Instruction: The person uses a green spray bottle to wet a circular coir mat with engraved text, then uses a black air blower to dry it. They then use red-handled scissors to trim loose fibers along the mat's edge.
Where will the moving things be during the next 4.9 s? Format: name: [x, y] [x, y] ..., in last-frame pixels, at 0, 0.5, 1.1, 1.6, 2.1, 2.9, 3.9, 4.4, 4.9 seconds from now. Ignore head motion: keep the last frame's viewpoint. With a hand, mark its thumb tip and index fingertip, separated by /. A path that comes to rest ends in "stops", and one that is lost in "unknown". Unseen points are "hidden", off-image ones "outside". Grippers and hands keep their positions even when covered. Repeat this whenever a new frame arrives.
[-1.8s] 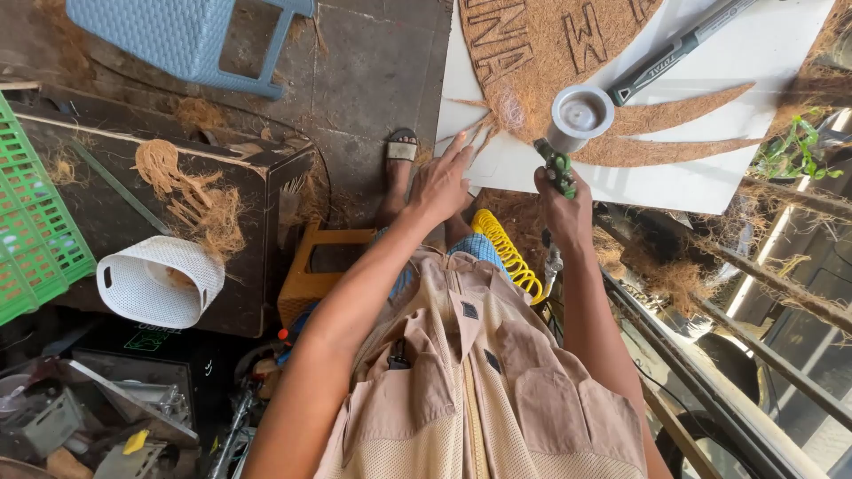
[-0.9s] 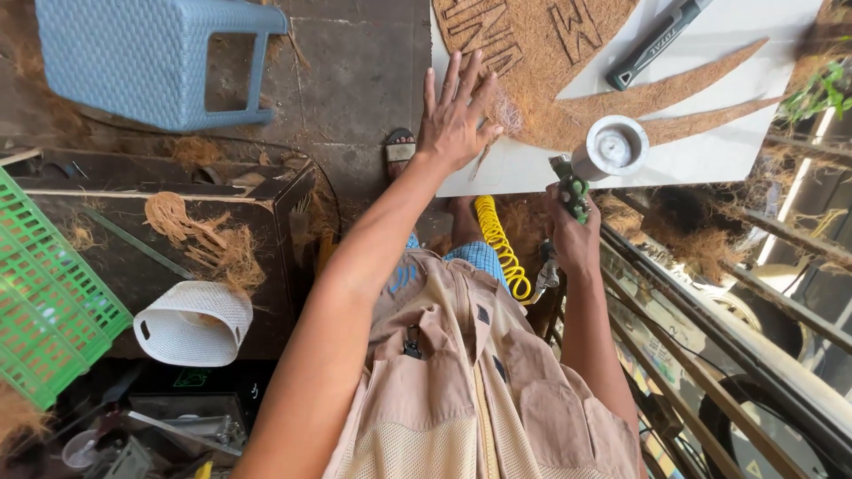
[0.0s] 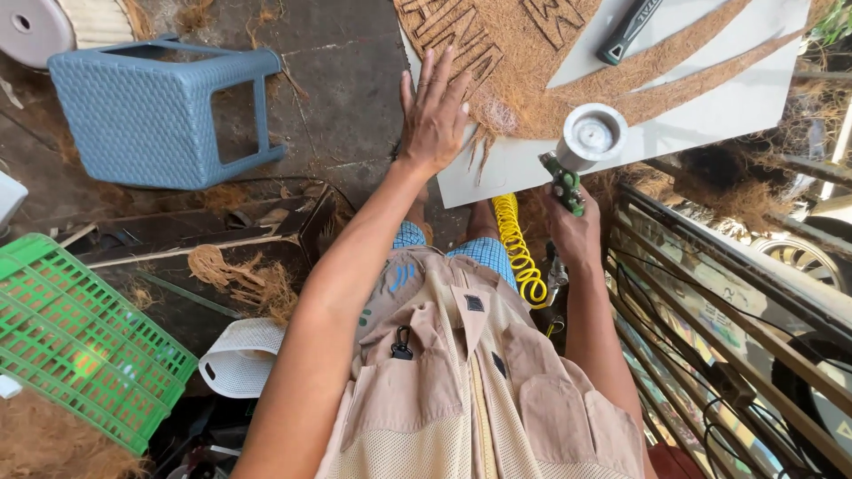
green spray gun with metal cup: [575, 160] [540, 168] [534, 155] [571, 154] [560, 166] [522, 141] outside outside outside
left hand: [465, 107]/[470, 67] [447, 129]/[456, 95] [456, 136]/[465, 117] [460, 123]/[465, 79] [460, 126]/[476, 87] [478, 196]/[484, 178] [548, 240]/[571, 221] [702, 359]/[724, 343] outside
right hand: [542, 193]/[549, 203] [512, 199]/[516, 202] [501, 190]/[505, 194] [532, 187]/[536, 191] [528, 191]/[531, 202] [501, 179]/[502, 179] [843, 367]/[833, 361] outside outside

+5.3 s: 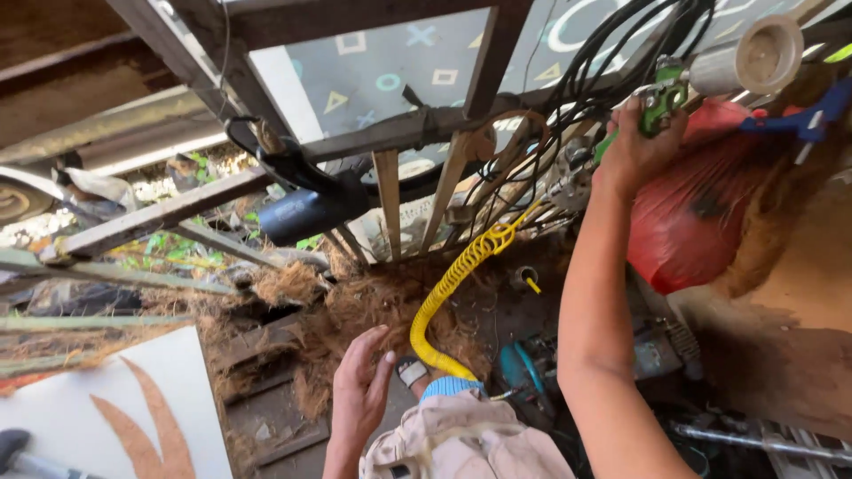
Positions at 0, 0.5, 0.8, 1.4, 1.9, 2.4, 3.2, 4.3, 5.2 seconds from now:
green spray gun with metal cup: [679, 90] [652, 103] [598, 147] stops
black power cord with plug: hidden hidden hidden [309, 265] [363, 236] [385, 364] [488, 348] [523, 277] [484, 264]
extension cord socket: hidden hidden hidden hidden hidden hidden hidden [460, 231] [474, 259]
left hand: [392, 353]/[387, 331] [378, 363]/[375, 343] [362, 375]/[360, 355] [331, 398]/[324, 378] [384, 240]/[383, 243] [323, 308]/[339, 317] [390, 341]/[381, 354] [478, 232]/[465, 231] [478, 242]/[469, 258]
right hand: [638, 103]/[657, 98] [599, 125]/[669, 111] [484, 191]/[489, 178] [398, 191]/[410, 186] [415, 361]/[412, 349] [463, 343]/[464, 346] [573, 354]/[574, 361] [530, 332]/[517, 320] [482, 279]/[484, 281]

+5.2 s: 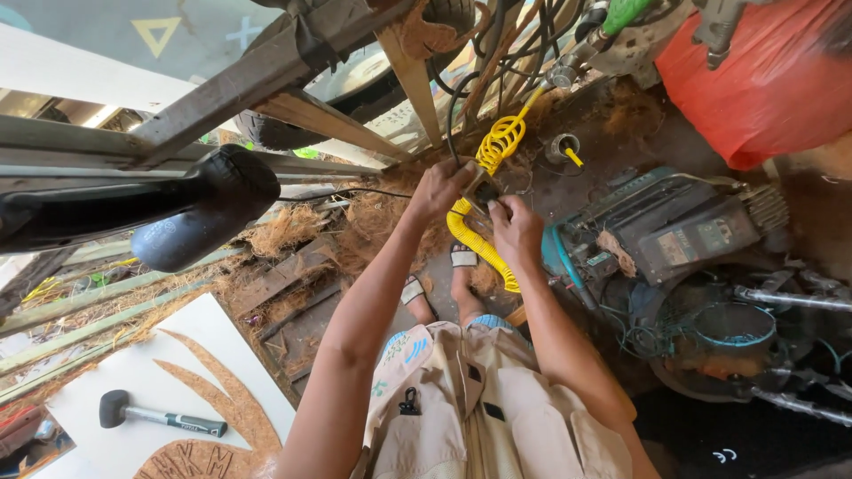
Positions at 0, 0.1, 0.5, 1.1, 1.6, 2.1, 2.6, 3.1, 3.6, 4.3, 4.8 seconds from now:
black hair dryer: [193, 206] [193, 206] [193, 206] [193, 217] [253, 165] [242, 399] outside [246, 457] [253, 454] [240, 467] [246, 468]
black power cord with plug: [487, 196] [487, 196] [376, 229] hidden hidden hidden hidden hidden hidden hidden hidden
left hand: [478, 163]/[472, 182] [478, 162]/[474, 180] [490, 190]/[465, 145] [379, 366]/[372, 350] [339, 445]/[336, 427] outside outside outside [309, 442]/[320, 438] outside outside
right hand: [493, 205]/[496, 204] [493, 204]/[496, 205] [495, 195]/[504, 193] [167, 243]/[120, 199] [184, 171]/[68, 92] unknown

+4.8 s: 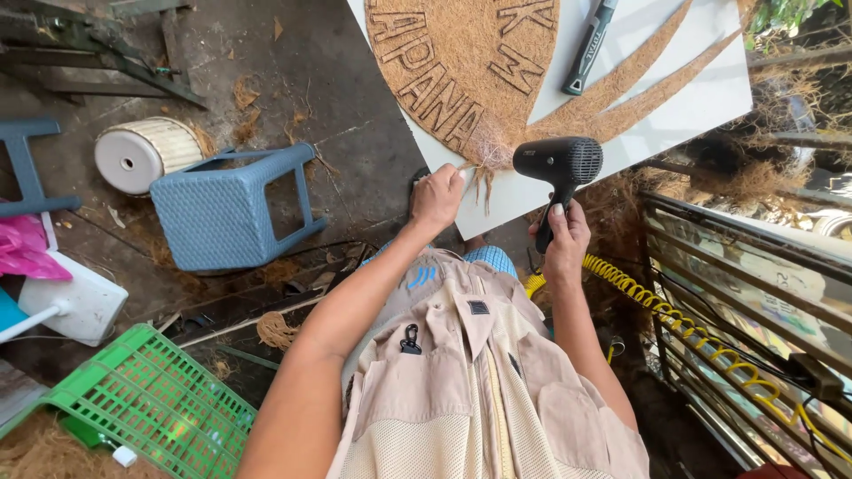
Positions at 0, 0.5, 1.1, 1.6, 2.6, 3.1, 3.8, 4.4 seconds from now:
black hair dryer: [559, 169] [549, 173] [540, 175] [532, 171] [560, 171] [531, 173] [561, 156] [543, 169]
left hand: [461, 171]/[455, 185] [452, 162]/[448, 174] [448, 160]/[445, 170] [445, 157]/[443, 167] [440, 156]/[437, 166] [437, 158]/[433, 169] [465, 135]/[468, 143] [480, 141]/[478, 141]
right hand: [559, 205]/[552, 199] [544, 210]/[540, 203] [535, 211]/[532, 202] [527, 208]/[523, 200] [553, 208]/[546, 202] [525, 210]/[523, 203] [551, 196]/[547, 190] [536, 207]/[534, 199]

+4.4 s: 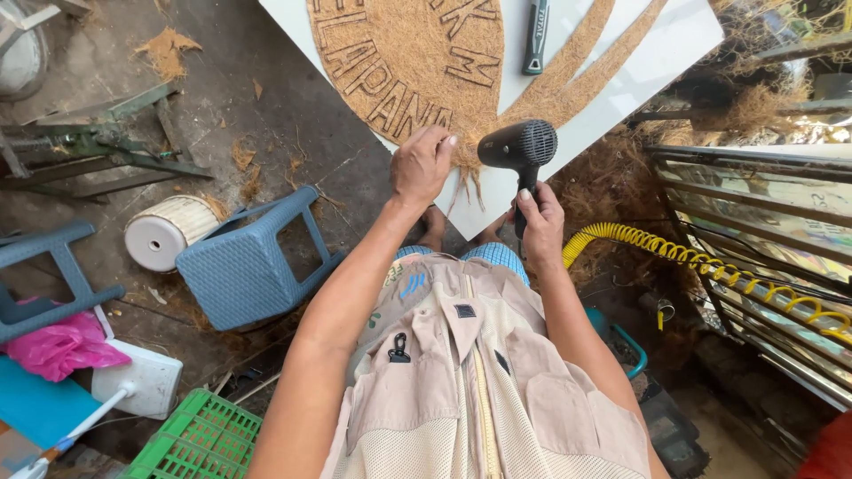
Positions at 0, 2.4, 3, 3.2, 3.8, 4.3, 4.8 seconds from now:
left hand: [451, 141]/[450, 142] [476, 137]/[474, 137] [431, 122]/[429, 119] [422, 116]/[422, 114] [371, 82]/[373, 84] [205, 142]/[182, 117] [396, 181]/[393, 173]
right hand: [522, 190]/[519, 183] outside [497, 163]/[501, 158] [482, 148]/[492, 153] [481, 145]/[490, 152] [524, 198]/[517, 206] [463, 200]/[462, 188]

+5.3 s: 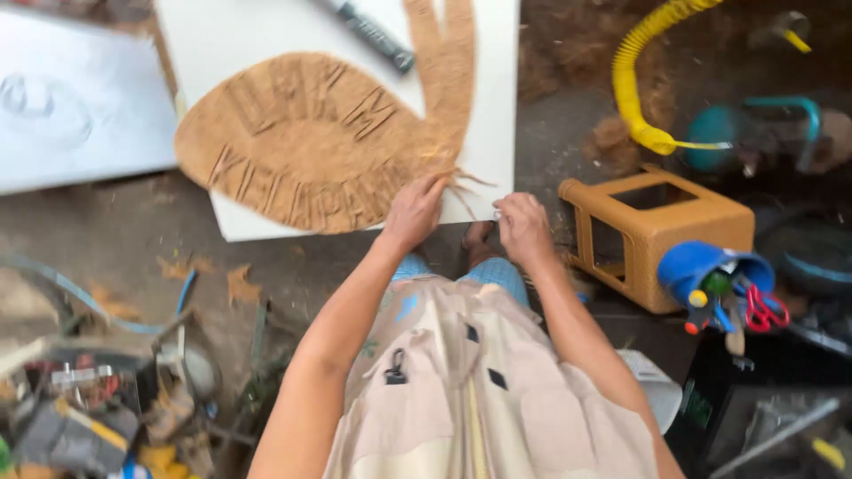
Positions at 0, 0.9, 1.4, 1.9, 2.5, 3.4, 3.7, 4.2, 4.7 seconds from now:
green glass bottle with yellow label: hidden [726, 279] [726, 279] [718, 277] [519, 176] [442, 150] [473, 146] [452, 143] [444, 151]
left hand: [439, 194]/[446, 176] [523, 288]/[507, 286] [568, 311]/[553, 311] [462, 292]/[458, 291] [410, 157]/[415, 137] [432, 171]/[436, 131] [484, 130]/[488, 93] [448, 162]/[457, 123] [382, 134]/[387, 122]
right hand: [503, 212]/[495, 204] [599, 376]/[598, 370] [693, 285]/[699, 291] [700, 281]/[706, 287] [506, 222]/[532, 207] [460, 168]/[459, 200] [479, 173]/[496, 146] [460, 185]/[462, 155] [471, 193]/[480, 168]

